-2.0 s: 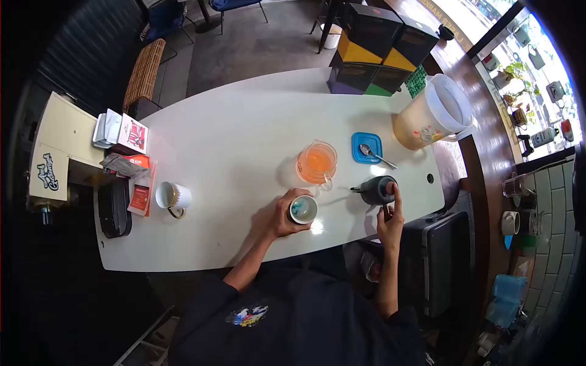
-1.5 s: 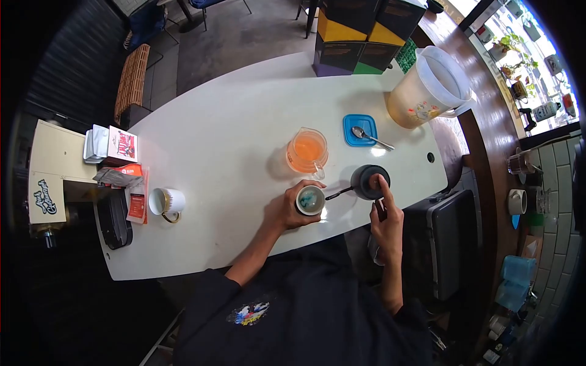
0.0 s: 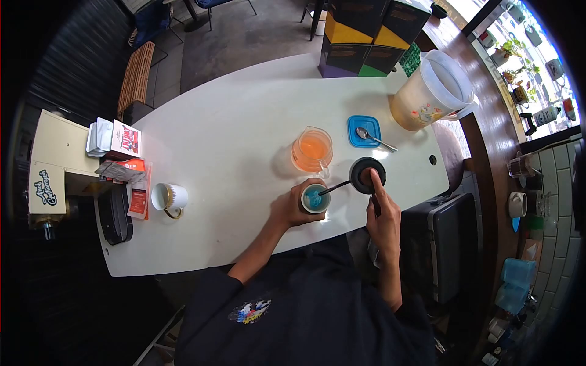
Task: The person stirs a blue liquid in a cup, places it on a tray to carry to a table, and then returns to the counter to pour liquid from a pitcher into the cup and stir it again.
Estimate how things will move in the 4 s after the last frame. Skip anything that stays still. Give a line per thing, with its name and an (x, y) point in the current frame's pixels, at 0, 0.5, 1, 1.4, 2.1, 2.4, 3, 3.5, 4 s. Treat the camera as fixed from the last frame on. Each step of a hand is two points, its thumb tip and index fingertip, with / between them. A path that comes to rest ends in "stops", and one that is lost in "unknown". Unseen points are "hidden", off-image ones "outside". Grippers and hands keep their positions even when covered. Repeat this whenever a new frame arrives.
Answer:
black gooseneck kettle: (367, 176) (370, 179) (378, 175) (370, 174) (382, 180) (378, 176) (379, 176) (371, 177) (372, 175)
right hand: (373, 201)/(375, 169) (375, 204)/(377, 172) (383, 203)/(385, 169) (376, 200)/(378, 167) (387, 205)/(390, 173) (382, 202)/(385, 169) (384, 202)/(386, 170) (378, 204)/(379, 170) (377, 201)/(380, 167)

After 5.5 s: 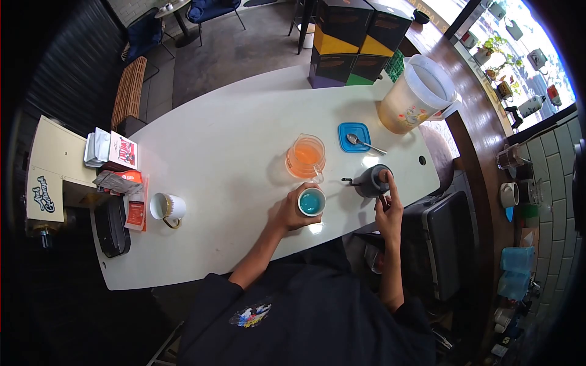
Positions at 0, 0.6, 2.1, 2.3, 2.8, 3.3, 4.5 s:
black gooseneck kettle: (372, 182) (371, 178) (365, 179) (361, 181) (357, 176) (360, 173) (354, 162)
right hand: (379, 202)/(389, 172) (376, 199)/(385, 169) (371, 199)/(380, 169) (368, 202)/(375, 171) (363, 200)/(365, 168) (365, 197)/(366, 164) (361, 187)/(361, 154)

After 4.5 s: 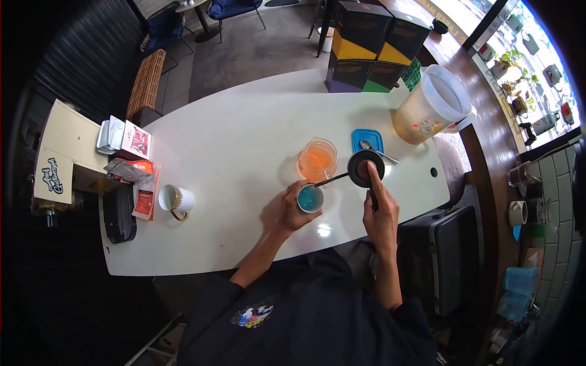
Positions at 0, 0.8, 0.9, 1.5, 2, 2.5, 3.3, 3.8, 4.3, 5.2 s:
black gooseneck kettle: (365, 169) (360, 170) (360, 170) (361, 169) (367, 173) (369, 181) (382, 175) stops
metal spoon: (378, 152) (378, 152) (378, 152) (378, 152) (378, 152) (378, 152) (378, 152) (378, 153) (380, 150) (341, 150)
right hand: (370, 195)/(372, 161) (365, 202)/(362, 169) (365, 202)/(363, 169) (364, 201)/(364, 166) (366, 203)/(368, 167) (375, 207)/(384, 172) (388, 199)/(399, 175) (397, 153)/(398, 146) (394, 159)/(395, 158) (361, 148)/(365, 151)

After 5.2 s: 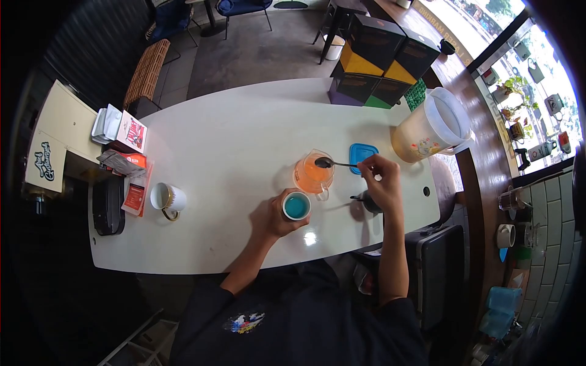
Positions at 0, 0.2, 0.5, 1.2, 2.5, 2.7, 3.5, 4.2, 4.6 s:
metal spoon: (341, 165) (334, 168) (327, 169) (322, 171) (329, 170) (326, 170) (319, 171) (319, 177) (323, 173)
left hand: (307, 217)/(298, 197) (306, 216)/(298, 197) (307, 214)/(298, 195) (266, 191)/(283, 181) (268, 197)/(286, 192) (268, 196)/(285, 189) (275, 195)/(287, 182) (302, 218)/(297, 188) (311, 220)/(299, 188)
right hand: (360, 164)/(364, 168) (347, 164)/(349, 166) (340, 164)/(340, 165) (334, 164)/(334, 166) (350, 165)/(341, 169) (344, 168)/(338, 170) (326, 174)/(326, 173) (325, 185)/(327, 185) (328, 185)/(330, 186)

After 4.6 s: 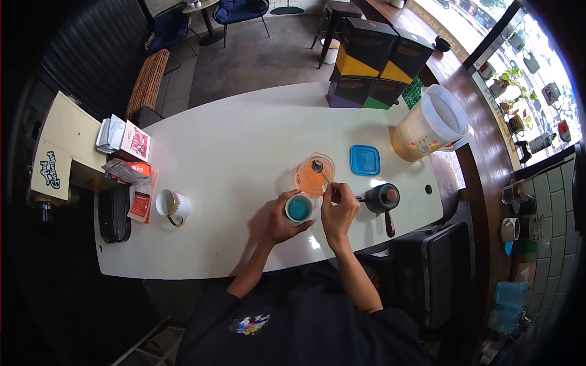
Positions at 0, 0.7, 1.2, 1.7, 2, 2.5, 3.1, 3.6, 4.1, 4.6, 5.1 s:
metal spoon: (323, 175) (323, 176) (320, 177) (319, 177) (320, 177) (332, 176) (332, 191) (308, 215) (302, 209) stops
left hand: (313, 222)/(301, 190) (313, 221)/(300, 192) (313, 220)/(300, 193) (311, 220)/(299, 195) (310, 219)/(298, 196) (309, 218)/(298, 196) (307, 219)/(300, 197) (307, 221)/(300, 199) stops
right hand: (329, 186)/(331, 188) (328, 185)/(331, 187) (328, 182)/(331, 187) (327, 177)/(330, 184) (330, 178)/(332, 184) (350, 181)/(349, 185) (360, 197)/(360, 197) (320, 216)/(321, 212) (308, 213)/(308, 208) (314, 209)/(313, 206) (310, 213)/(310, 210)

